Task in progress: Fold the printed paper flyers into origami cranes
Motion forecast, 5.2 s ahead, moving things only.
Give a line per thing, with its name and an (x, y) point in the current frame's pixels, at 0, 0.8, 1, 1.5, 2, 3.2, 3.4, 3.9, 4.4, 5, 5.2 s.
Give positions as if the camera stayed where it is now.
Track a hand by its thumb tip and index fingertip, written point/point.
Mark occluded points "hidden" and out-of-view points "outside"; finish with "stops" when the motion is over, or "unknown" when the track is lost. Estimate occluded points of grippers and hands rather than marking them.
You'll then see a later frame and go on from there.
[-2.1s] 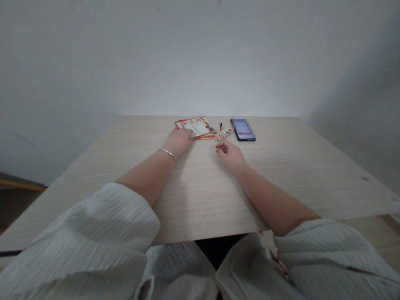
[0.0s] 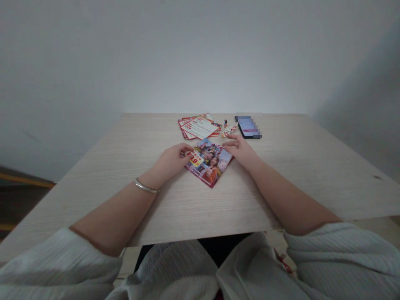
square printed paper flyer: (209, 162) (204, 164) (202, 167) (195, 157) (197, 159) (200, 158) (200, 158) (200, 159) (202, 162) stops
left hand: (190, 155)/(194, 152) (189, 162)/(192, 142) (191, 161)/(194, 148) (183, 147)/(185, 145) (193, 152)/(195, 154) (194, 153)/(198, 152) (194, 153)/(198, 152) (193, 151)/(198, 152) (196, 154)/(200, 147) stops
right hand: (222, 147)/(224, 137) (219, 160)/(212, 157) (218, 161)/(210, 160) (216, 164)/(205, 159) (208, 161)/(209, 161) (207, 154)/(206, 153) (207, 154)/(206, 154) (206, 156)/(206, 155) (204, 155)/(201, 151) stops

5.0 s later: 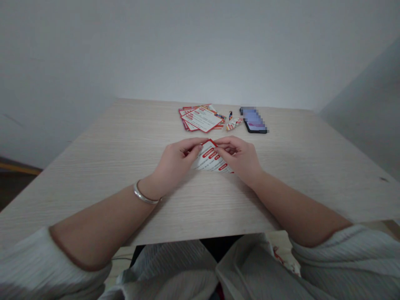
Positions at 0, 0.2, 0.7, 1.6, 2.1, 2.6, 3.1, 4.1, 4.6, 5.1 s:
square printed paper flyer: (211, 158) (212, 158) (212, 159) (215, 158) (214, 157) (216, 155) (217, 154) (215, 154) (213, 153) (211, 150)
left hand: (202, 147)/(209, 141) (202, 148)/(210, 142) (203, 149)/(210, 141) (207, 153)/(207, 158) (205, 151)/(203, 160) (205, 151)/(204, 159) (203, 152)/(202, 158) (203, 152)/(200, 161) (203, 152)/(200, 161) (203, 153)/(200, 156)
right hand: (214, 149)/(210, 145) (215, 149)/(211, 146) (216, 149)/(214, 147) (218, 145)/(218, 145) (219, 144)/(214, 143) (224, 141)/(219, 141) (224, 142)/(218, 143) (212, 154)/(212, 153) (215, 155)/(214, 156) (214, 160)/(211, 152)

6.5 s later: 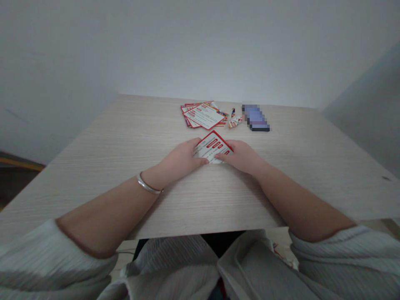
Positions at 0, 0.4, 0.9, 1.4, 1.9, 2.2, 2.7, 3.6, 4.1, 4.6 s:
left hand: (207, 160)/(207, 146) (207, 160)/(208, 149) (204, 155)/(204, 144) (200, 154)/(205, 135) (212, 163)/(216, 155) (211, 164)/(213, 157) (211, 167)/(212, 155) (212, 169)/(216, 153) stops
right hand: (215, 155)/(213, 151) (215, 156)/(214, 153) (216, 155)/(214, 150) (217, 156)/(221, 149) (221, 152)/(225, 134) (221, 151)/(224, 138) (225, 141)/(223, 142) (224, 142)/(227, 141) stops

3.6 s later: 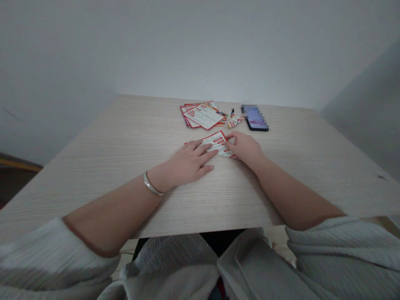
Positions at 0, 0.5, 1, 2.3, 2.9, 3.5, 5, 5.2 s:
left hand: (212, 168)/(216, 152) (213, 166)/(213, 151) (213, 168)/(215, 151) (193, 149)/(188, 145) (212, 161)/(215, 153) (210, 160)/(216, 154) (210, 157)/(212, 155) (208, 155)/(210, 154)
right hand: (224, 141)/(226, 141) (225, 141)/(226, 140) (225, 141)/(226, 140) (226, 141)/(227, 140) (225, 140)/(227, 139) (219, 153)/(225, 148) (226, 151)/(223, 148) (222, 153)/(218, 151)

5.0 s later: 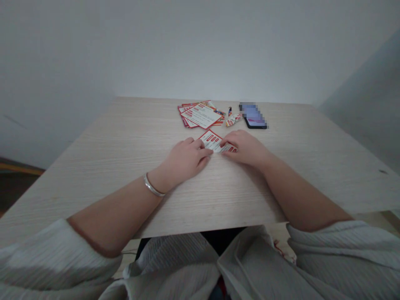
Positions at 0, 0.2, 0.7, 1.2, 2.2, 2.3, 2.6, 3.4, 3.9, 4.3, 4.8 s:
left hand: (208, 157)/(209, 155) (205, 155)/(208, 154) (205, 150)/(202, 153) (208, 148)/(205, 151) (192, 141)/(191, 144) (193, 142)/(192, 145) (196, 142)/(194, 145) (194, 146)/(195, 148) (187, 142)/(188, 144) (181, 142)/(182, 141) (186, 137)/(189, 135)
right hand: (223, 151)/(220, 147) (220, 152)/(216, 151) (217, 148)/(214, 148) (213, 150)/(211, 150) (237, 140)/(235, 138) (231, 140)/(229, 136) (221, 144)/(219, 145) (223, 146)/(223, 148) (231, 143)/(232, 144) (232, 142)/(234, 143) (231, 138)/(231, 139)

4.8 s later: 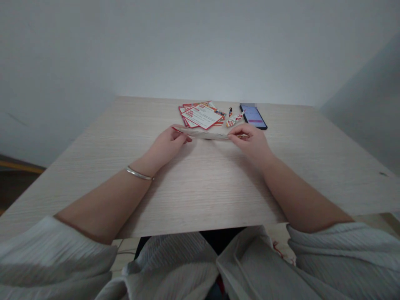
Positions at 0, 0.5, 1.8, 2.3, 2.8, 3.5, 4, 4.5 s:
square printed paper flyer: (209, 136) (203, 135) (211, 142) (211, 146) (208, 148) (210, 149) (207, 148) (210, 145)
left hand: (184, 135)/(188, 133) (188, 128)/(196, 132) (213, 154)/(210, 144) (210, 149)/(210, 145) (198, 146)/(204, 127) (200, 157)/(210, 150) (207, 175)/(211, 153) (209, 156)/(208, 154)
right hand: (229, 136)/(229, 138) (224, 146)/(220, 146) (213, 146)/(211, 123) (214, 146)/(211, 122) (223, 145)/(213, 146) (219, 165)/(210, 158) (221, 160)/(214, 161) (225, 152)/(223, 155)

